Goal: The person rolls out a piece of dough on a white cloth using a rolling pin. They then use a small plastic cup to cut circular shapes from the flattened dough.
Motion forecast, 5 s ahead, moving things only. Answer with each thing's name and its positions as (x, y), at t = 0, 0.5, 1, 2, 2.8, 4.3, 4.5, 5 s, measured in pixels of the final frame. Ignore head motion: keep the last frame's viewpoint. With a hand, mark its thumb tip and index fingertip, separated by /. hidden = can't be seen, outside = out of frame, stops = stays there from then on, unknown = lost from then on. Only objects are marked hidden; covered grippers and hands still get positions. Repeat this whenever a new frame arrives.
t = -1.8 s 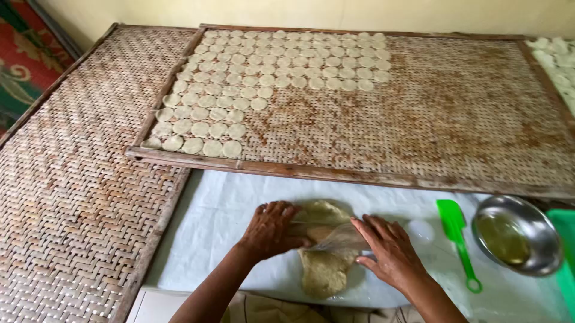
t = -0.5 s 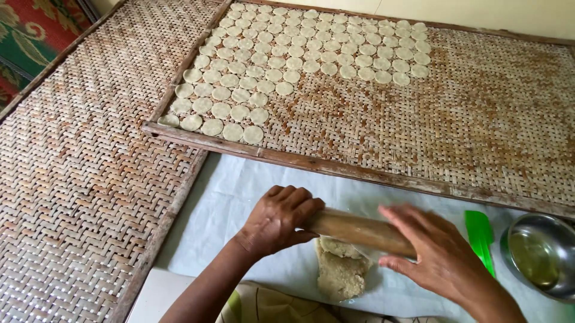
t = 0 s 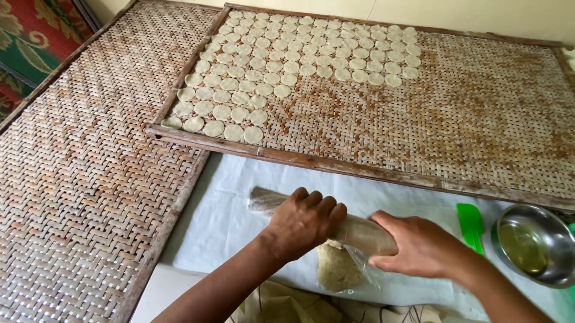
plastic-wrapped wooden rolling pin: (328, 223) (343, 240) (345, 223) (349, 217) (352, 235) (349, 213) (348, 214) (354, 242)
left hand: (331, 224)/(335, 206) (338, 242)/(320, 217) (321, 202)/(315, 204) (317, 195)/(322, 174) (327, 221)/(316, 190) (326, 191)/(317, 173) (326, 192)/(317, 174) (331, 232)/(321, 208)
right hand: (376, 266)/(375, 228) (364, 266)/(378, 233) (375, 213)/(374, 201) (381, 200)/(378, 190) (385, 233)/(391, 206) (383, 196)/(384, 184) (383, 197)/(384, 184) (386, 236)/(389, 215)

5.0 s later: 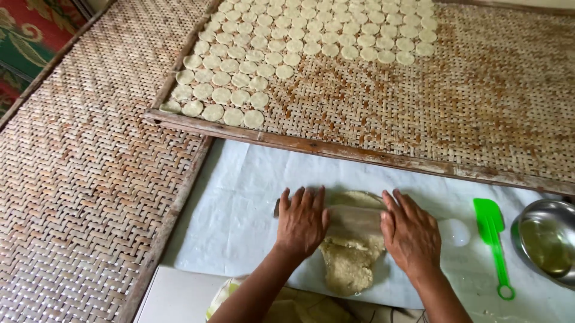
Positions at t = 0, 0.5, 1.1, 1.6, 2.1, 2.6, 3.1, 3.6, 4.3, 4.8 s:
plastic-wrapped wooden rolling pin: (350, 220) (352, 197) (354, 169) (351, 220) (349, 220) (344, 259) (327, 311) (332, 253) (346, 238) (346, 211)
large piece of pale dough: (351, 248) (351, 248) (351, 248) (351, 248) (351, 248) (351, 227) (344, 246) (343, 225) stops
left hand: (327, 209)/(317, 186) (333, 179)/(331, 147) (342, 145)/(340, 110) (329, 229)/(321, 195) (314, 221)/(317, 201) (314, 245)/(323, 227) (292, 299)/(303, 277) (297, 242)/(308, 223) (319, 230)/(316, 192) (314, 193)/(319, 159)
right hand: (384, 214)/(389, 192) (385, 183)/(395, 155) (383, 145)/(394, 118) (378, 229)/(400, 199) (393, 230)/(397, 208) (364, 190)/(352, 177) (374, 242)/(366, 231) (366, 290)/(372, 237) (378, 230)/(373, 208) (383, 191)/(376, 177)

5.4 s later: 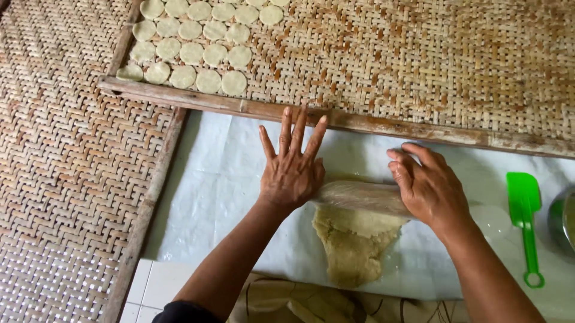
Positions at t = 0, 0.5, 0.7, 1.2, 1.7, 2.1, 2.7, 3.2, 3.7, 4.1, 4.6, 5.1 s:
plastic-wrapped wooden rolling pin: (358, 196) (347, 232) (349, 249) (351, 235) (352, 213) (354, 197) (357, 188) (352, 214) (351, 225) (354, 230) (362, 177) (366, 162)
left hand: (318, 163)/(321, 118) (318, 243)/(320, 205) (318, 264)/(319, 221) (321, 222)/(310, 206) (313, 192)/(308, 185) (308, 171)/(309, 164) (314, 162)/(332, 118) (315, 193)/(315, 155) (316, 208)/(314, 170) (322, 209)/(315, 171) (328, 142)/(331, 101) (331, 111)/(332, 72)
right hand: (395, 166)/(391, 157) (389, 257)/(384, 213) (387, 274)/(395, 234) (392, 228)/(386, 200) (394, 198)/(387, 175) (403, 173)/(393, 160) (397, 164)/(392, 146) (399, 199)/(392, 171) (397, 218)/(403, 186) (400, 217)/(405, 186) (400, 147)/(409, 119) (399, 117)/(408, 91)

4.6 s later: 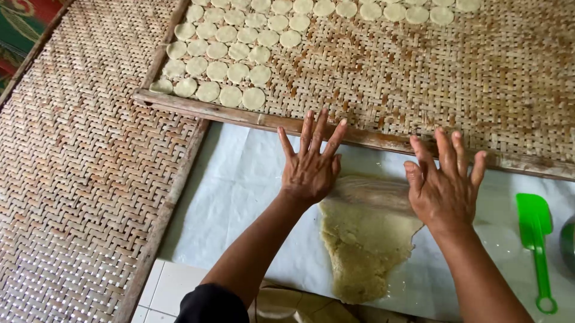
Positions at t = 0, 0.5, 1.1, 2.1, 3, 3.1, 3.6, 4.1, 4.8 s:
plastic-wrapped wooden rolling pin: (370, 193) (375, 179) (369, 216) (368, 233) (366, 227) (364, 224) (368, 177) (373, 167) (374, 229)
left hand: (338, 158)/(341, 120) (342, 129)/(342, 94) (339, 195)/(329, 157) (335, 225)/(322, 187) (334, 219)/(317, 181) (334, 209)/(317, 173) (341, 142)/(339, 108) (349, 129)/(344, 95) (334, 237)/(331, 201)
right hand: (408, 165)/(417, 138) (407, 136)/(416, 112) (408, 200)/(414, 172) (407, 237)/(429, 207) (399, 234)/(425, 203) (399, 223)/(419, 192) (404, 147)/(416, 117) (403, 134)/(419, 102) (401, 256)/(430, 220)

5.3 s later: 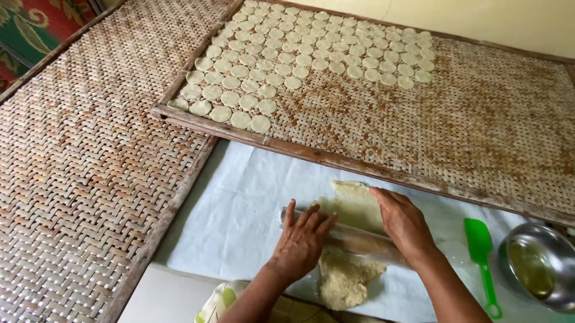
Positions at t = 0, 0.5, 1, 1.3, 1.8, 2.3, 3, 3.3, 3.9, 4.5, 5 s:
plastic-wrapped wooden rolling pin: (354, 240) (348, 240) (353, 239) (359, 222) (361, 204) (355, 203) (350, 241) (354, 235) (354, 202) (354, 202) (351, 228)
left hand: (319, 238)/(333, 214) (320, 240)/(333, 218) (321, 238)/(332, 219) (330, 221)/(341, 197) (353, 175)/(353, 139) (342, 181)/(340, 149) (333, 241)/(320, 207) (333, 230)/(322, 195) (337, 177)/(341, 147) (338, 182)/(336, 148) (330, 223)/(316, 192)
right hand: (381, 207)/(374, 188) (365, 197)/(357, 186) (375, 271)/(374, 235) (395, 250)/(393, 216) (389, 190)/(395, 163) (383, 190)/(388, 165) (383, 248)/(390, 219) (380, 237)/(390, 210) (383, 182)/(388, 161) (379, 190)/(385, 165) (376, 234)/(389, 209)

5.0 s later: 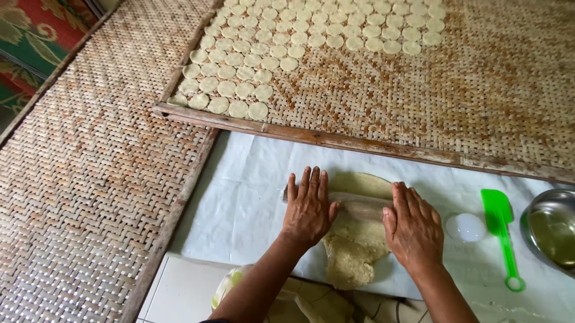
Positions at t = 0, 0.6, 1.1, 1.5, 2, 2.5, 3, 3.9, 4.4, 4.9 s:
plastic-wrapped wooden rolling pin: (359, 206) (354, 221) (351, 243) (353, 231) (357, 216) (358, 205) (342, 208) (369, 200) stops
green plastic spatula: (501, 232) (501, 232) (501, 232) (501, 232) (501, 232) (501, 232) (501, 232) (518, 240) (415, 257) (401, 250)
left hand: (337, 203)/(320, 173) (311, 224)/(320, 198) (322, 241)/(311, 200) (321, 214)/(314, 177) (315, 185)/(315, 150) (314, 170)/(321, 137) (296, 195)/(296, 191) (315, 234)/(325, 236) (342, 238)/(340, 228) (336, 242)/(340, 235)
right hand: (386, 210)/(399, 184) (391, 248)/(389, 213) (381, 251)/(383, 224) (389, 217)/(384, 196) (394, 184)/(389, 176) (399, 165)/(397, 166) (385, 214)/(379, 212) (523, 280)/(548, 250) (447, 285)/(431, 249) (434, 269)/(418, 247)

